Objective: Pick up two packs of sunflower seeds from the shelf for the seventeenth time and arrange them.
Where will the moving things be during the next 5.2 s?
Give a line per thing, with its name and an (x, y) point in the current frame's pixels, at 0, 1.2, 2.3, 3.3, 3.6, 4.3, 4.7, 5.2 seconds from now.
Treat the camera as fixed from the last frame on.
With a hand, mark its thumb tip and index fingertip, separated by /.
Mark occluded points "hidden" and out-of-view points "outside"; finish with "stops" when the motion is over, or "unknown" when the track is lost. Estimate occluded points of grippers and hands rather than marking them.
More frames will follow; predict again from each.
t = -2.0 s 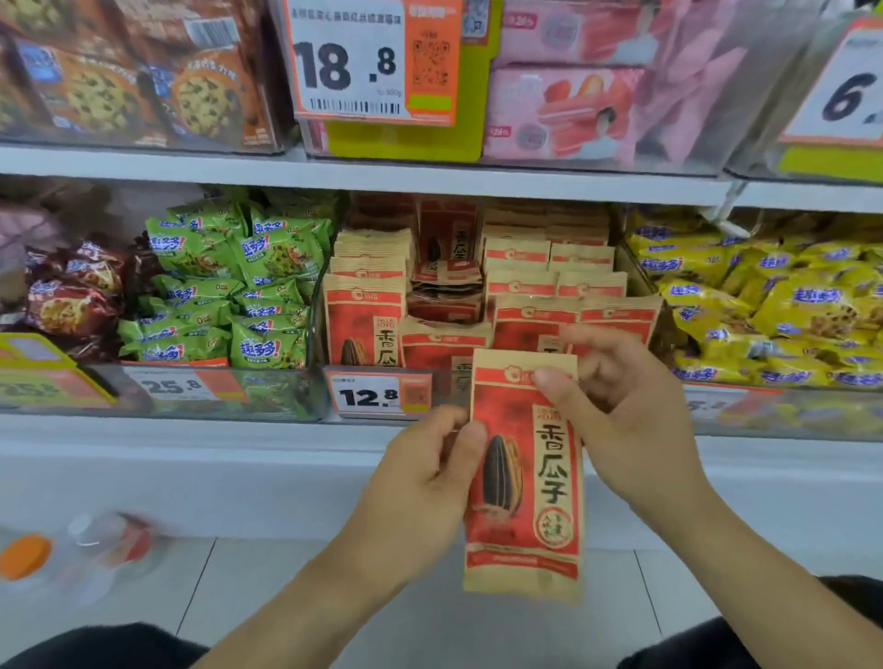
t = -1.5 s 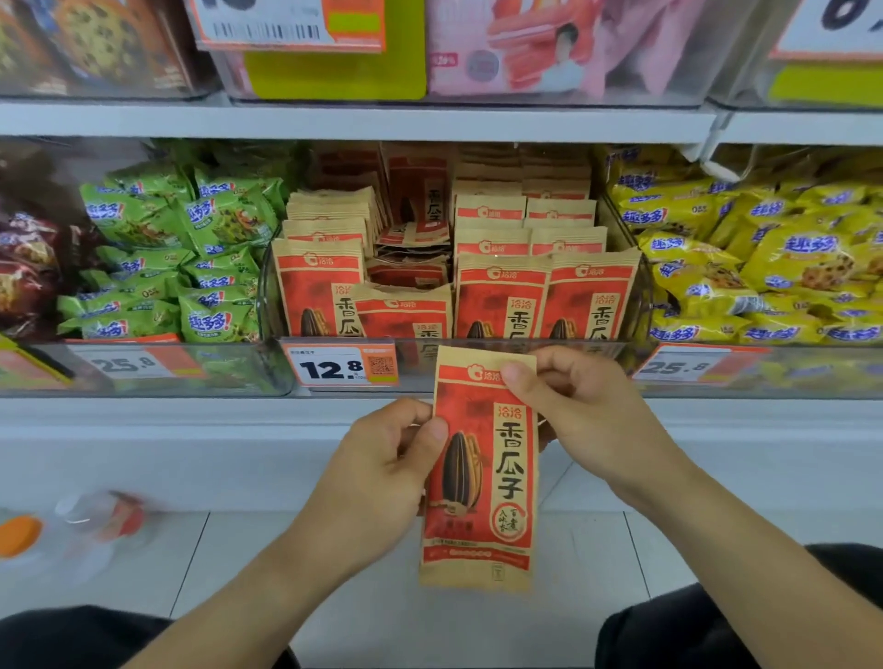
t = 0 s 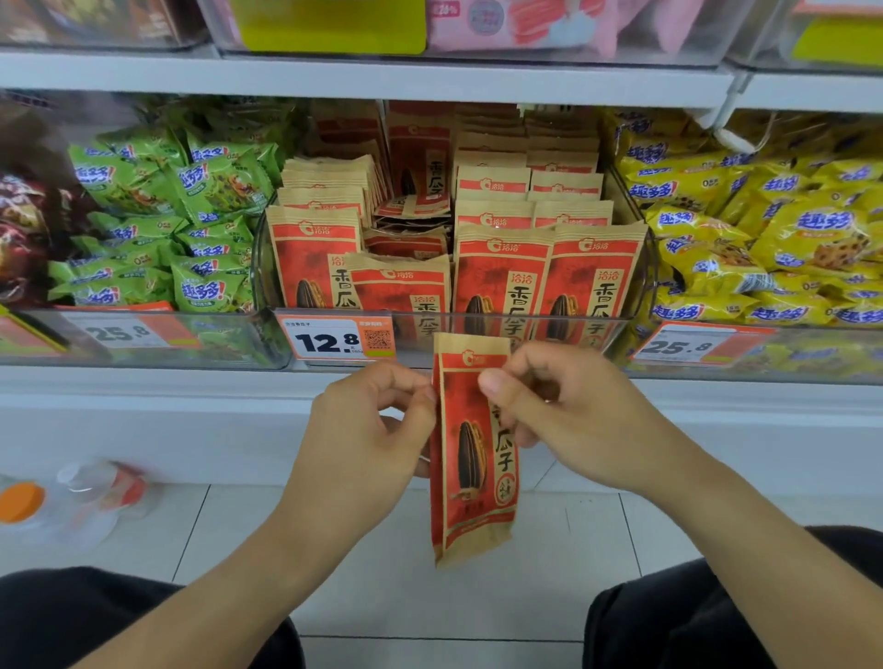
red and tan sunflower seed packs: (475, 447) (488, 442) (468, 457) (486, 444) (479, 468) (506, 426) (514, 414) (515, 428)
left hand: (428, 392)/(438, 403) (475, 468)/(466, 495) (475, 422)/(478, 432) (472, 383)/(452, 361) (459, 402)/(462, 426) (489, 474)/(463, 494) (475, 452)/(470, 479) (512, 472)/(492, 480)
right hand: (482, 374)/(499, 403) (491, 376)/(497, 409) (478, 516)/(499, 522) (502, 405)/(500, 401) (488, 415)/(487, 405) (526, 365)/(526, 359) (477, 471)/(520, 494) (517, 487)/(520, 505)

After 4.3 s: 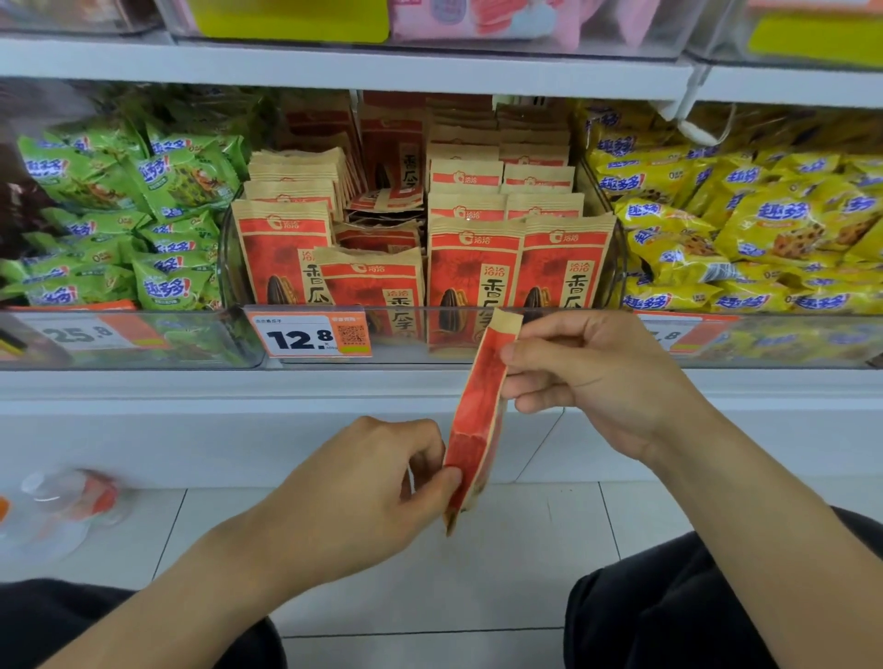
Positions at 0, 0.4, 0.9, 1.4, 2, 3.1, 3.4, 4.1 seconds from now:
red and tan sunflower seed packs: (480, 418) (487, 406) (490, 419) (476, 427) (464, 427) (460, 468) (487, 386) (482, 382)
left hand: (464, 466)/(438, 487) (450, 445)/(445, 472) (486, 464)/(467, 472) (446, 432)/(485, 432) (431, 402)/(462, 415) (458, 406)/(396, 306) (494, 460)/(444, 309) (467, 451)/(433, 314)
right hand: (499, 356)/(499, 351) (451, 463)/(494, 484) (491, 478)/(495, 495) (449, 470)/(475, 483) (491, 369)/(498, 367) (463, 403)/(482, 396) (510, 326)/(521, 325) (498, 357)/(495, 305)

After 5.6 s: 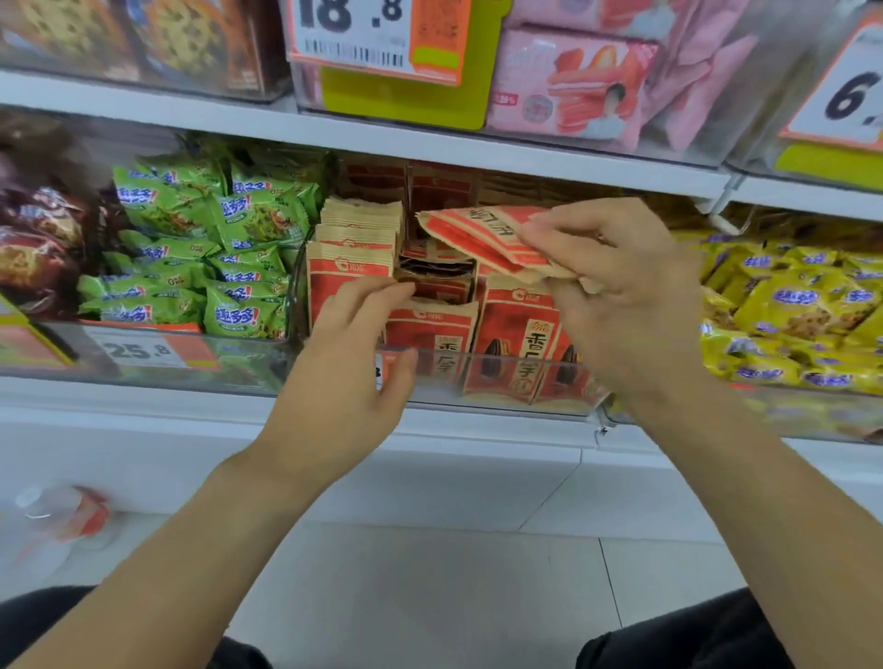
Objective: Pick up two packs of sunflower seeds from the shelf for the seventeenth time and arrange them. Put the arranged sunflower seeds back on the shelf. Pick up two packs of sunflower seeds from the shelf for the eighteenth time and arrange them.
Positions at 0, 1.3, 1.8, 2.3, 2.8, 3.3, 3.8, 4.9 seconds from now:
red and tan sunflower seed packs: (504, 241) (397, 256) (388, 257) (388, 257) hidden hidden hidden hidden
red and tan sunflower seed packs: hidden hidden (438, 181) (438, 220) (435, 220) (437, 214) (481, 235) (509, 445)
left hand: (406, 352)/(406, 283) (416, 303)/(416, 297) (419, 296)/(417, 289) (414, 298)/(414, 286) (385, 311)/(391, 264) (376, 233)/(374, 201) (398, 262)/(375, 224) (502, 423)/(511, 423)
right hand: (550, 259)/(533, 215) (430, 221)/(436, 205) (457, 184)/(443, 174) (446, 214)/(451, 210) (472, 240)/(464, 227) (457, 219)/(439, 200) (549, 248)/(548, 220) (552, 397)/(532, 398)

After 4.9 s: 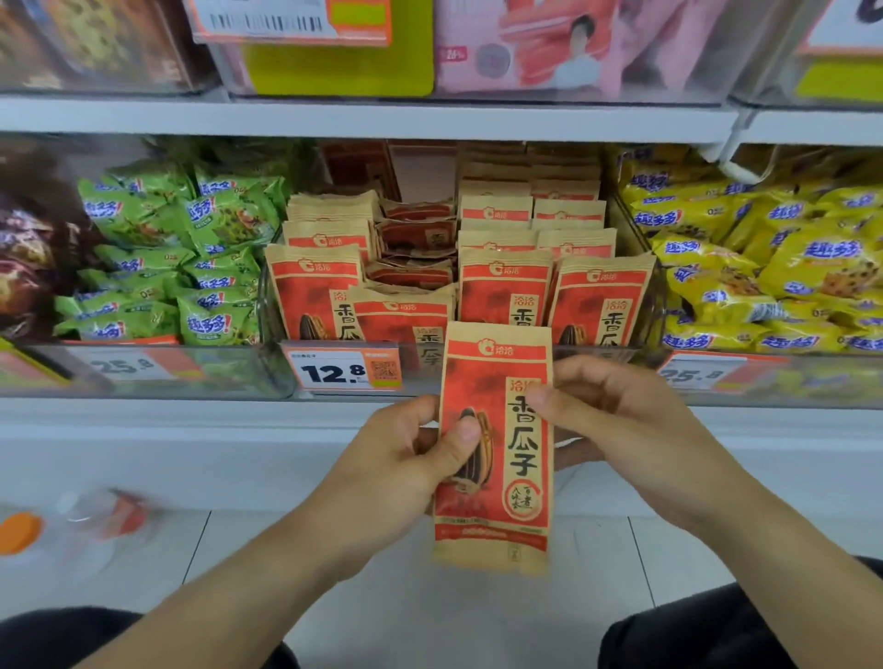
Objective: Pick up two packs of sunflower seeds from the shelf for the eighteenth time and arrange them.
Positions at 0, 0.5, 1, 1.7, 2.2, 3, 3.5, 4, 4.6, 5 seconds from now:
red and tan sunflower seed packs: (495, 444) (505, 427) (514, 463) (491, 503) (512, 490) (542, 454) (531, 459) (504, 466) (512, 471) (498, 494)
left hand: (480, 423)/(498, 419) (478, 461)/(487, 432) (439, 392)/(464, 402) (480, 433)/(495, 452) (516, 457)/(497, 470) (510, 507)/(512, 535) (530, 478)/(520, 463) (468, 441)/(500, 452) (507, 408)/(526, 392) (501, 425)/(536, 441)
right hand: (536, 391)/(518, 392) (542, 487)/(512, 375) (557, 512)/(506, 403) (503, 434)/(514, 468) (528, 413)/(535, 454) (522, 499)/(548, 538) (525, 502)/(537, 531) (550, 443)/(572, 462) (557, 416)/(557, 425) (536, 436)/(533, 440)

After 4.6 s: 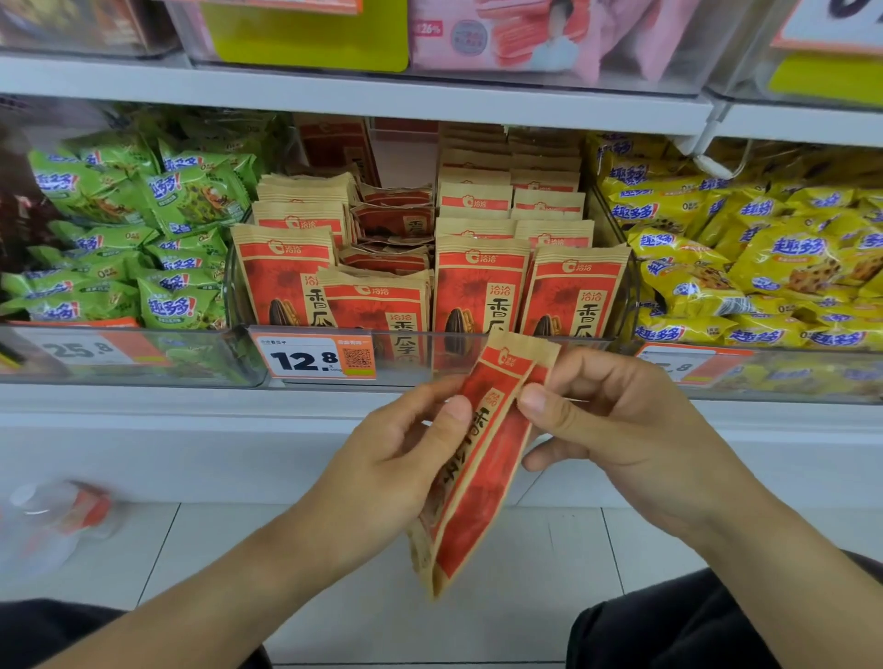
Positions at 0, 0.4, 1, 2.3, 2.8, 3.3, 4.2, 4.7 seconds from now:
red and tan sunflower seed packs: (480, 459) (467, 483) (441, 453) (475, 479) (461, 523) (460, 508) (476, 445) (483, 444)
left hand: (477, 396)/(498, 380) (471, 413)/(508, 430) (425, 382)/(470, 431) (450, 415)/(457, 373) (455, 422)/(484, 421) (473, 422)/(472, 359) (475, 510)/(447, 341) (505, 492)/(461, 335)
right hand: (526, 404)/(527, 413) (505, 423)/(503, 428) (437, 541)/(451, 559) (517, 412)/(523, 401) (483, 449)/(502, 440) (486, 439)/(504, 434) (497, 433)/(512, 348) (501, 431)/(512, 345)

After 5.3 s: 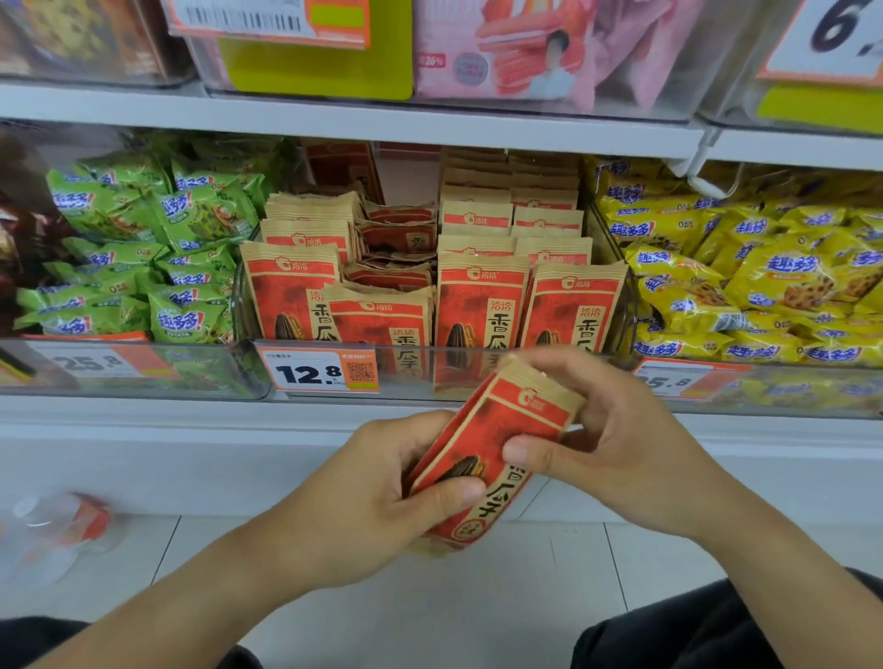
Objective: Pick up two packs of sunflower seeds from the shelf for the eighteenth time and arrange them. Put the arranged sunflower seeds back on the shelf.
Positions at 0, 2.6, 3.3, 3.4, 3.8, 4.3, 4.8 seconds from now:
red and tan sunflower seed pack: (479, 314) (479, 314) (479, 314) (479, 314) (479, 314) (479, 321) (513, 362)
left hand: (482, 480)/(501, 452) (378, 226)/(338, 170) (388, 260)/(360, 177) (384, 270)/(364, 189) (419, 262)/(409, 201) (415, 258)/(408, 191) (497, 228)/(529, 274)
right hand: (509, 453)/(497, 377) (361, 168)/(371, 146) (368, 216)/(386, 162) (386, 246)/(403, 178) (475, 296)/(477, 247) (491, 277)/(490, 268) (568, 258)/(598, 202)

